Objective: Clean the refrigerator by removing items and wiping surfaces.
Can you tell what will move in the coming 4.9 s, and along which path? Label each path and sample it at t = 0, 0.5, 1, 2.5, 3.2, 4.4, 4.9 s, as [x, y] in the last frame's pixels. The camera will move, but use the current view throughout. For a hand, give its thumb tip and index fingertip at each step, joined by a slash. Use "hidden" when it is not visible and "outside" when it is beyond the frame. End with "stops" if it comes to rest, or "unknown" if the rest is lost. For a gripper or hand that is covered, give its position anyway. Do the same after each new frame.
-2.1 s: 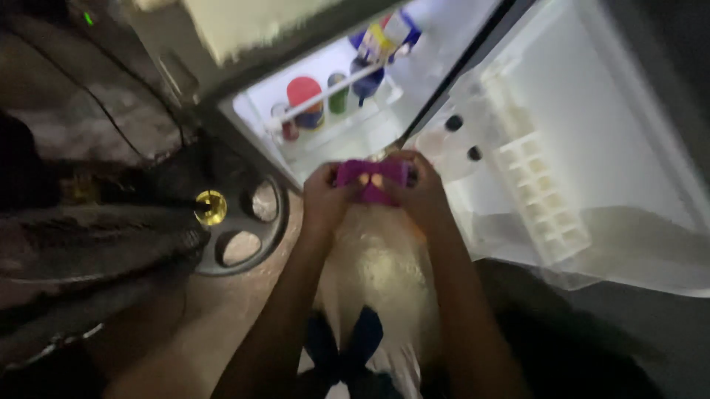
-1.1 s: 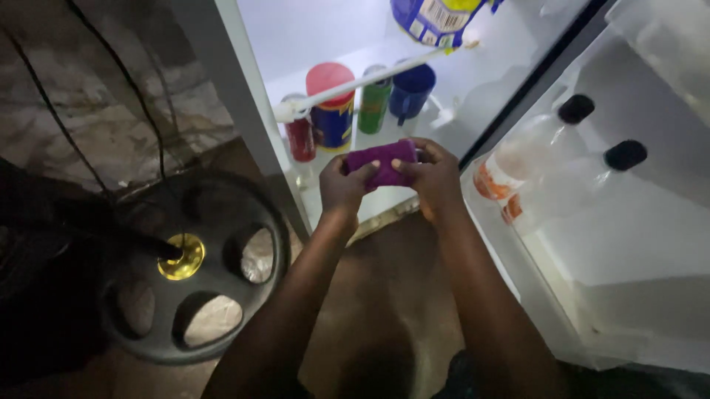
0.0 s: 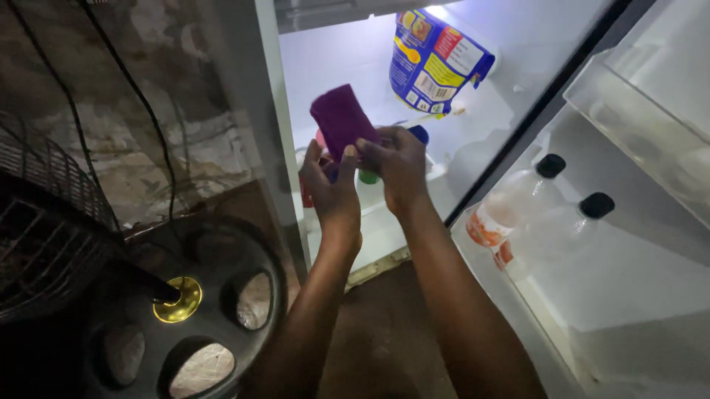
blue food pouch: [438, 63] [438, 63] [438, 63] [473, 107] [480, 159] [558, 159] outside
left hand: [352, 149]/[321, 144] [348, 155]/[318, 122] [353, 153]/[323, 117] [425, 100]/[386, 71] [442, 112]/[429, 110] [527, 88]/[510, 77] outside
right hand: [364, 141]/[369, 132] [361, 125]/[379, 126] [373, 120]/[375, 124] [521, 113]/[523, 126] [549, 161]/[552, 145] [666, 127]/[662, 118] outside

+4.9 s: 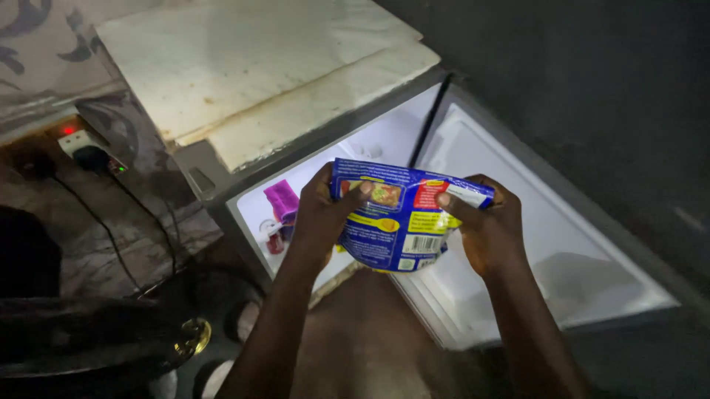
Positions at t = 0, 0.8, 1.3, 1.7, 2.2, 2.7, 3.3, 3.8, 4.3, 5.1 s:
blue food pouch: [402, 215] [585, 288] hidden hidden hidden hidden outside hidden outside outside
left hand: [369, 184]/[362, 172] [475, 232]/[458, 212] outside unknown
right hand: [443, 196]/[453, 192] [669, 265]/[685, 255] unknown

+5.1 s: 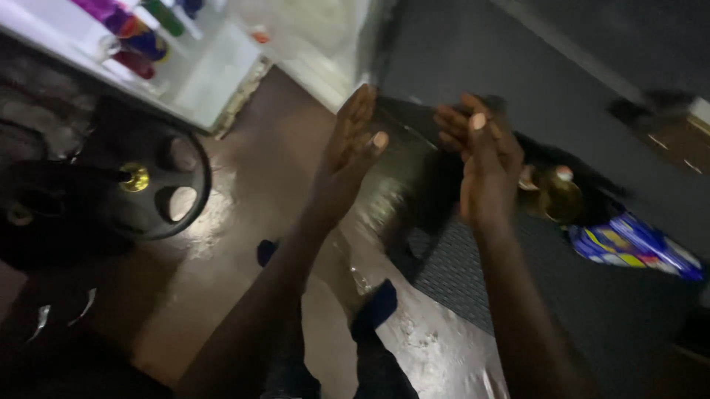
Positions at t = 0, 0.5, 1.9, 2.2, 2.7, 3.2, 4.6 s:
blue plastic mug: [191, 6] [191, 6] [191, 6] [191, 6] [191, 6] outside [214, 50]
left hand: [383, 140]/[362, 87] [193, 64]/[172, 31] [170, 48]/[152, 37] [171, 50]/[149, 36] [172, 50]/[150, 36] [170, 46]/[151, 32] [180, 66]/[143, 45]
right hand: [481, 118]/[465, 96] [233, 11]/[238, 5] [173, 11]/outside [169, 7]/outside [175, 11]/outside [182, 8]/outside [167, 15]/outside

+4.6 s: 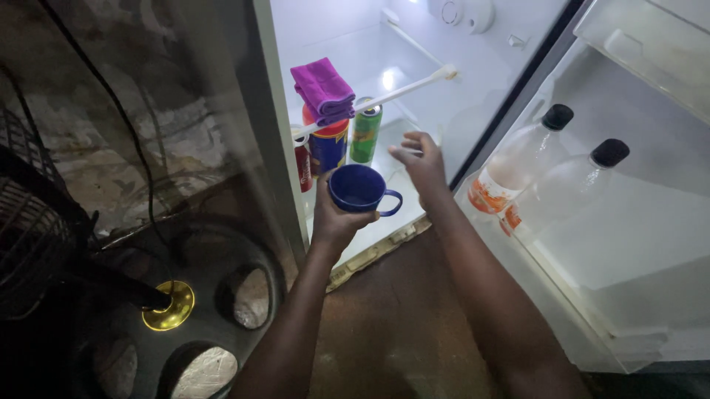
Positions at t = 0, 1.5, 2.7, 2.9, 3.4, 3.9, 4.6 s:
blue plastic mug: [357, 191] [443, 221] outside outside hidden hidden hidden
green drink can: [365, 132] [525, 186] outside outside hidden hidden hidden
left hand: [379, 216]/[342, 171] [438, 255]/[408, 144] outside outside unknown
right hand: [391, 149]/[403, 134] [504, 194]/[518, 148] outside outside unknown

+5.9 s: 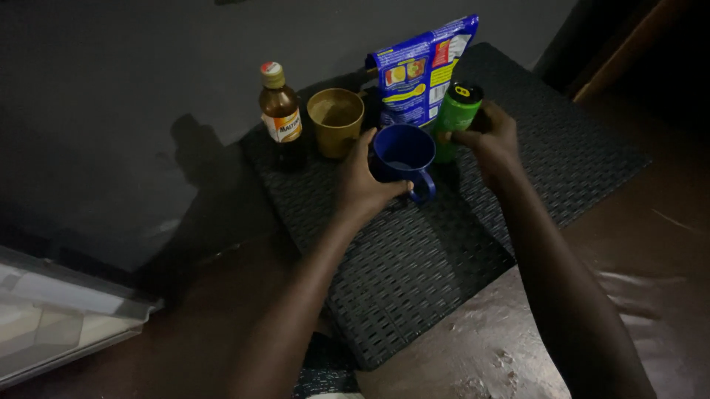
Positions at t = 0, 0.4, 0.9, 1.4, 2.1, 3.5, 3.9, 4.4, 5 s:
left hand: [413, 187]/[372, 128] [368, 181]/[348, 127] [281, 184]/[282, 148] outside unknown
right hand: [450, 135]/[462, 106] [476, 121]/[493, 85] [372, 101]/[380, 80] [49, 209]/[10, 115] outside outside outside unknown

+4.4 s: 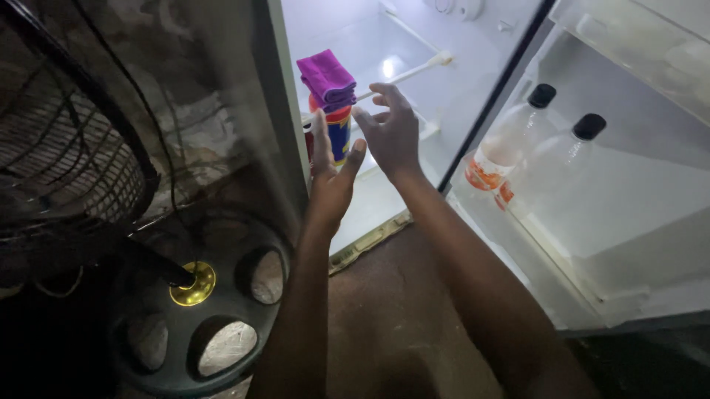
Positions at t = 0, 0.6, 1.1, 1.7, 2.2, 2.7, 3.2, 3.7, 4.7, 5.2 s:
purple cloth: [327, 80] [322, 76] [335, 89] [391, 147] [385, 182] [354, 184] [358, 184] [354, 184] [390, 176] [379, 155]
blue canister with red lid: [336, 131] [336, 131] [336, 131] [336, 131] [336, 131] [336, 131] [339, 123] [359, 133] [447, 131] [471, 130]
left hand: [362, 141]/[315, 111] [339, 134]/[307, 112] [353, 122]/[324, 106] [367, 143]/[360, 138] [384, 184]/[373, 173] [352, 167]/[342, 164] [356, 169]/[351, 166] [367, 169]/[354, 164] [407, 157]/[425, 156] [403, 142]/[395, 131]
right hand: [354, 109]/[373, 85] [321, 76]/[350, 86] [344, 95]/[352, 92] [412, 154]/[422, 136] [387, 162]/[391, 130] [353, 146]/[371, 114] [326, 144]/[343, 107] [345, 149]/[361, 116] [436, 174]/[459, 110] [449, 165]/[479, 119]

